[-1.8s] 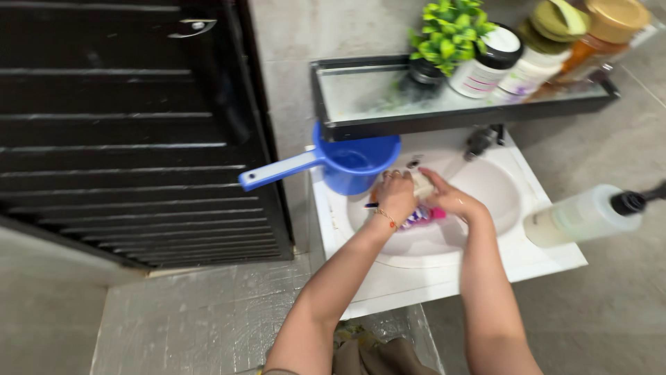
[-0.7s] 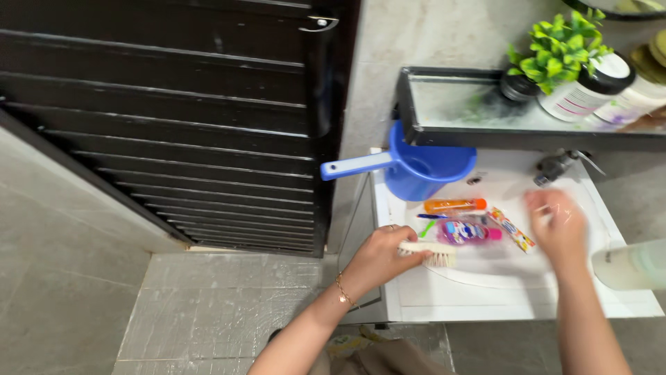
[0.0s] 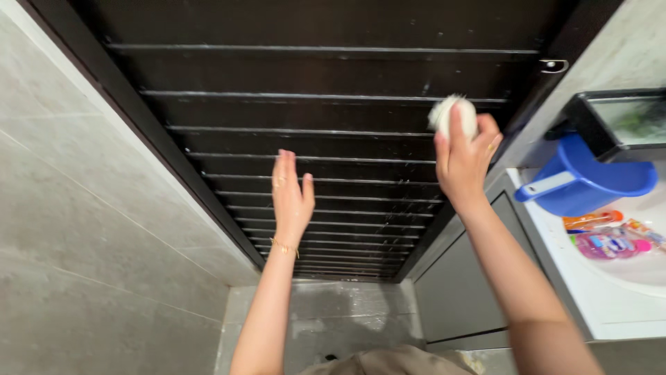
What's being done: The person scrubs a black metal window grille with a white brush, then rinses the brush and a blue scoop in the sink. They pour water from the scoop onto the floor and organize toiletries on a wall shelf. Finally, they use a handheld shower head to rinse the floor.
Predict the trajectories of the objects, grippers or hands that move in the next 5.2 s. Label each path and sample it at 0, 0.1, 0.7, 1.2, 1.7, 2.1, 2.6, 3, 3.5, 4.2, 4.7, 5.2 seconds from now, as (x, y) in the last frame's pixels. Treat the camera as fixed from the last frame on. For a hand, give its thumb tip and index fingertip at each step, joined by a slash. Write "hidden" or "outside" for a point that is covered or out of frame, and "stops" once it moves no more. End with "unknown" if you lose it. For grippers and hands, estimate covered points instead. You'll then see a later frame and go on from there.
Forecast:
white scrub brush: (454, 118) (467, 102) (461, 96) (311, 108) (420, 76) (430, 80) (222, 115) (481, 74) (328, 92) (220, 118) (274, 24) (476, 30)
left hand: (308, 174)/(290, 152) (287, 170)/(264, 146) (269, 182)/(257, 152) (270, 184)/(262, 155) (272, 177)/(262, 148) (272, 174)/(263, 145) (283, 184)/(273, 156) (278, 177)/(269, 143) (277, 181)/(269, 149) (284, 175)/(261, 151) (285, 185)/(276, 154) (276, 186)/(266, 156)
right hand: (439, 138)/(454, 111) (445, 109)/(475, 87) (452, 99)/(486, 86) (289, 127)/(303, 107) (406, 79)/(441, 72) (406, 87)/(431, 71) (233, 130)/(213, 121) (474, 70)/(509, 66) (313, 98)/(315, 91) (225, 138)/(204, 121) (252, 56)/(258, 22) (459, 34)/(499, 10)

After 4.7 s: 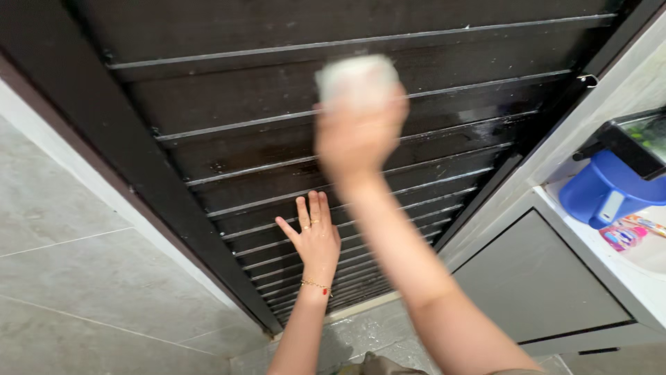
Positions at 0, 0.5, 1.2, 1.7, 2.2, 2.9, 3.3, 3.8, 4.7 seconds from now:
white scrub brush: (358, 83) (528, 84) (409, 109) (335, 126) (516, 88) (491, 85) (258, 133) (474, 142) (332, 208)
left hand: (328, 224)/(322, 195) (320, 226)/(313, 197) (313, 231)/(294, 206) (334, 219)/(319, 193) (328, 215)/(315, 187) (333, 213)/(319, 184) (337, 211)/(319, 186) (316, 215)/(303, 186) (312, 216)/(311, 189)
right hand: (329, 110)/(346, 82) (511, 86)/(551, 68) (395, 121)/(405, 108) (324, 146)/(327, 129) (493, 94)/(521, 78) (475, 94)/(496, 73) (252, 152)/(263, 127) (466, 144)/(490, 134) (332, 222)/(335, 205)

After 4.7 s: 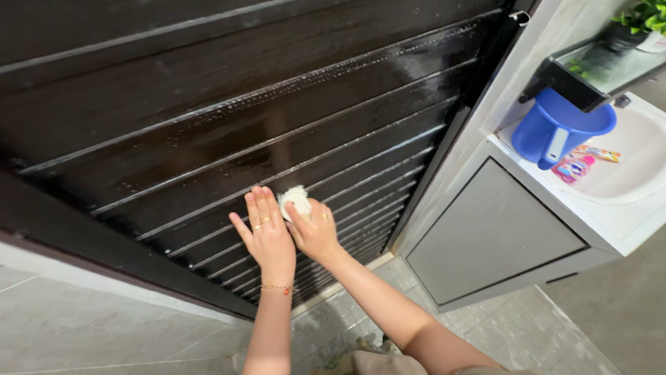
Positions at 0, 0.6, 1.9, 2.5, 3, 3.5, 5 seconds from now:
white scrub brush: (296, 203) (315, 201) (429, 147) (230, 227) (366, 179) (338, 203) (394, 177)
left hand: (273, 217)/(265, 190) (281, 215)/(272, 192) (243, 241)/(206, 241) (214, 261)/(191, 245) (213, 271)/(190, 252) (214, 274)/(190, 253) (269, 258)/(237, 249)
right hand: (299, 217)/(298, 199) (309, 217)/(313, 195) (416, 150)/(436, 132) (237, 248)/(219, 227) (352, 184)/(384, 171) (327, 216)/(338, 197) (381, 184)/(396, 167)

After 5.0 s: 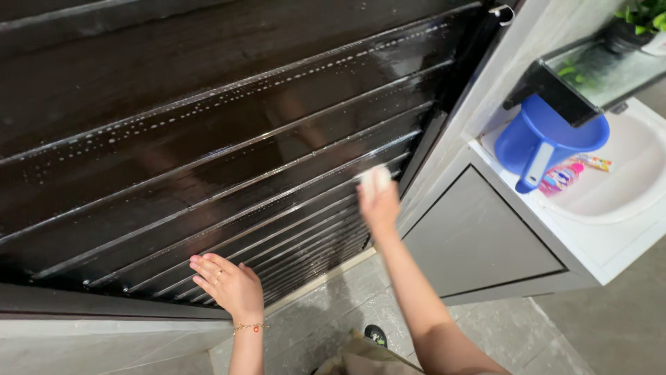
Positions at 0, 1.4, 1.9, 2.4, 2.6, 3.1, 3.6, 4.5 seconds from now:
white scrub brush: (375, 179) (217, 264) (382, 203) (269, 271) (335, 202) (330, 174) (250, 135) (337, 138)
left hand: (240, 262)/(205, 253) (230, 264)/(228, 242) (225, 266)/(222, 246) (220, 264)/(214, 246) (219, 268)/(212, 247) (229, 259)/(207, 250) (225, 259)/(209, 250) (220, 261)/(207, 247)
right hand: (361, 187)/(377, 169) (225, 277)/(224, 262) (366, 207)/(381, 189) (267, 289)/(258, 268) (325, 216)/(334, 195) (317, 186)/(320, 170) (241, 156)/(236, 139) (317, 148)/(350, 127)

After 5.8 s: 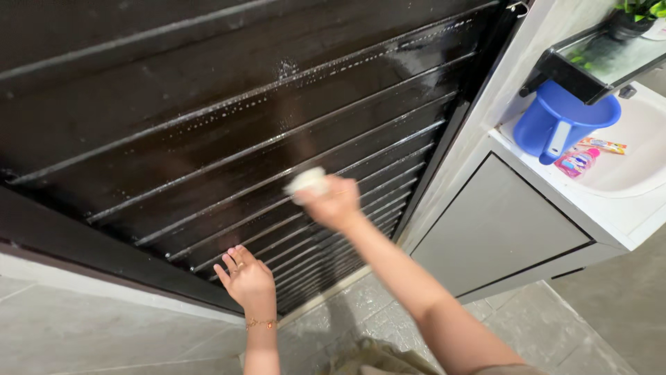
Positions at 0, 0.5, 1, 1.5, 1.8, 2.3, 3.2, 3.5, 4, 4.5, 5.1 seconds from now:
white scrub brush: (308, 184) (315, 199) (403, 179) (360, 200) (379, 186) (403, 204) (402, 162) (301, 214) (350, 185) (404, 168) (335, 182)
left hand: (254, 261)/(236, 247) (248, 267)/(232, 254) (253, 271)/(240, 256) (250, 276)/(232, 259) (271, 275)/(249, 254) (301, 297)/(285, 273) (317, 250)/(306, 235) (314, 255)/(304, 237) (311, 254)/(301, 237) stops
right hand: (299, 195)/(302, 190) (302, 214)/(304, 194) (390, 184)/(406, 166) (350, 213)/(356, 195) (365, 197)/(388, 180) (390, 216)/(402, 200) (389, 164)/(411, 149) (299, 227)/(301, 209) (335, 195)/(345, 181) (390, 168)/(408, 155) (326, 190)/(329, 180)

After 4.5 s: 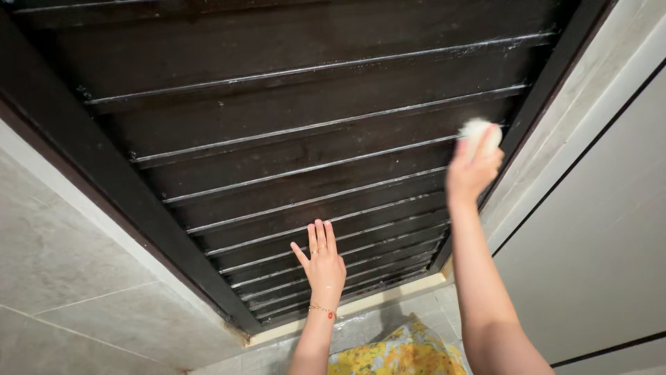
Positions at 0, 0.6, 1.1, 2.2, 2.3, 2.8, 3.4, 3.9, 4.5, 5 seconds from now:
white scrub brush: (480, 139) (376, 136) (243, 152) (402, 132) (474, 125) (325, 194) (311, 205) (442, 164) (466, 158) (453, 173)
left hand: (335, 257)/(325, 224) (332, 251)/(326, 217) (342, 247)/(331, 217) (337, 250)/(330, 217) (336, 250)/(328, 217) (340, 248)/(331, 218) (342, 242)/(328, 216) (332, 245)/(322, 216) (326, 245)/(316, 216) (320, 245)/(316, 215)
right hand: (458, 139)/(488, 119) (363, 148)/(368, 127) (236, 167)/(219, 153) (385, 148)/(393, 133) (448, 125)/(481, 106) (320, 217)/(314, 195) (300, 220)/(303, 190) (423, 170)/(449, 143) (451, 162)/(472, 136) (444, 170)/(474, 156)

